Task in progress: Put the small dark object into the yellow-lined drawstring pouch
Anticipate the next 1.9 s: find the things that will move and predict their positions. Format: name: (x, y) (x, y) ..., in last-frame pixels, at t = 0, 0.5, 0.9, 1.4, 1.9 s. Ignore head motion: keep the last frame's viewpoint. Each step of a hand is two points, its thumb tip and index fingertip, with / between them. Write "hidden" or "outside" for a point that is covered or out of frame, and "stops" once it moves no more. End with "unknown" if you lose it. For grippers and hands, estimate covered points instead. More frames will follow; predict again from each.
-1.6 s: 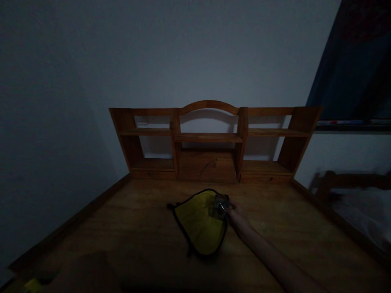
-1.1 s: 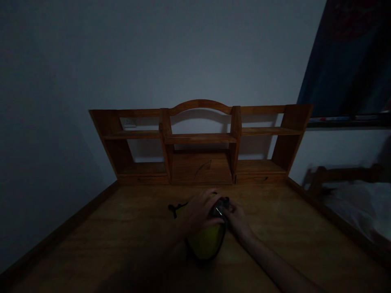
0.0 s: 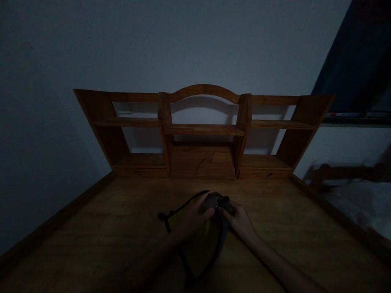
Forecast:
small dark glass jar: (213, 203) (212, 205) (212, 199) (208, 203) (207, 211)
left hand: (213, 209)/(214, 193) (218, 212)/(217, 198) (212, 203)/(213, 194) (206, 194)/(209, 196) (204, 197)/(205, 198)
right hand: (220, 207)/(219, 207) (222, 204)/(220, 210) (220, 205)/(219, 204) (217, 208)/(215, 201) (215, 216)/(213, 200)

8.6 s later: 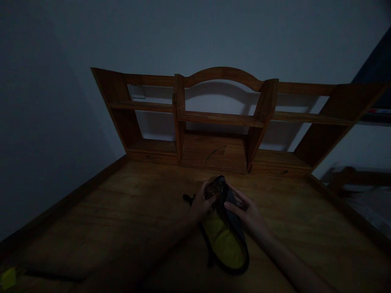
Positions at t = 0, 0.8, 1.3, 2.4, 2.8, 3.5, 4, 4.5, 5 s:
small dark glass jar: (215, 192) (220, 196) hidden hidden (212, 210) hidden hidden (213, 211) (213, 210)
yellow-lined gray cloth pouch: (222, 228) (223, 230) (222, 219) (214, 206) (216, 218) (213, 213) (213, 218) (216, 222) (217, 225)
right hand: (228, 204)/(228, 183) (230, 205)/(225, 189) (223, 212)/(226, 186) (208, 232)/(215, 196) (214, 237)/(224, 206) (209, 238)/(219, 206) (208, 238)/(223, 205) (211, 240)/(227, 209) (197, 249)/(222, 213)

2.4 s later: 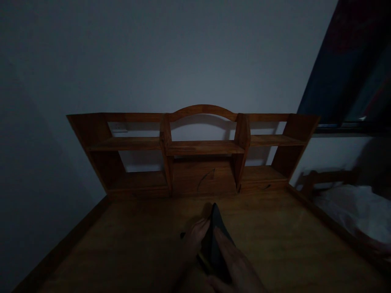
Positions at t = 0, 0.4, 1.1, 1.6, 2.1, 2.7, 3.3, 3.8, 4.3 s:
yellow-lined gray cloth pouch: (215, 246) (220, 259) (216, 256) (217, 264) (221, 267) (223, 272) (223, 274) (222, 271) (221, 272)
left hand: (202, 236)/(213, 223) (214, 238)/(220, 234) (212, 235)/(218, 236) (209, 239)/(218, 234) (211, 239)/(220, 234) (207, 237)/(213, 238) (210, 239)/(217, 235) (211, 239)/(216, 239) (206, 238)/(212, 238)
right hand: (215, 280)/(215, 233) (221, 284)/(225, 243) (216, 288)/(221, 246) (216, 290)/(225, 245) (219, 292)/(229, 248) outside/(226, 256) outside/(231, 253) (219, 291)/(230, 252) outside/(224, 260)

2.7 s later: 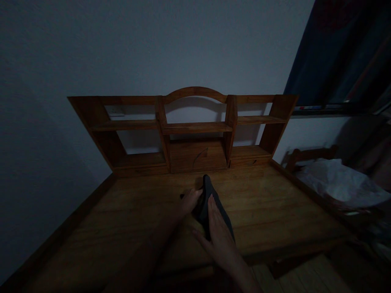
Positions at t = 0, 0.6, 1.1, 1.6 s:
right hand: (198, 231)/(211, 200) (200, 226)/(216, 200) (206, 222)/(216, 200) (206, 227)/(210, 203)

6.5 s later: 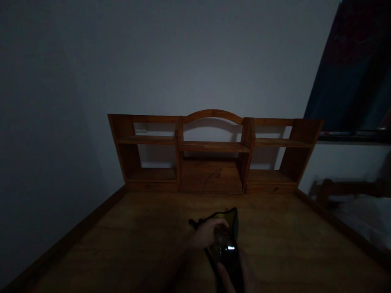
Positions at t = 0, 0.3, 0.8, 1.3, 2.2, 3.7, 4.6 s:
small dark glass jar: (224, 243) (223, 237) (223, 229) (221, 227) (221, 225) hidden (228, 229)
yellow-lined gray cloth pouch: (225, 250) (229, 255) (230, 256) (224, 250) (227, 256) (217, 265) (220, 272)
left hand: (225, 242)/(231, 233) (223, 232)/(225, 227) (223, 218)/(224, 226) (231, 225)/(227, 223) (229, 222)/(224, 218) (224, 218)/(219, 222) (236, 228)/(226, 223)
right hand: (224, 262)/(233, 243) (234, 270)/(236, 248) (238, 275)/(237, 256) (221, 268)/(225, 239) (228, 261)/(223, 236) (217, 259)/(220, 257) (234, 251)/(224, 256)

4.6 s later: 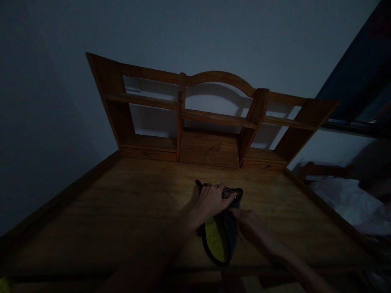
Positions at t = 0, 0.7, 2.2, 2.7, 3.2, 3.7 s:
small dark glass jar: (228, 195) (230, 196) (222, 193) (219, 191) stops
left hand: (236, 194)/(225, 190) (238, 196)/(227, 192) (231, 189)/(223, 192) (228, 186)/(220, 191) stops
right hand: (235, 211)/(224, 214) (231, 224)/(226, 214) (227, 215)/(225, 212) (224, 216)/(222, 211) (223, 214)/(224, 215) (228, 215)/(221, 212)

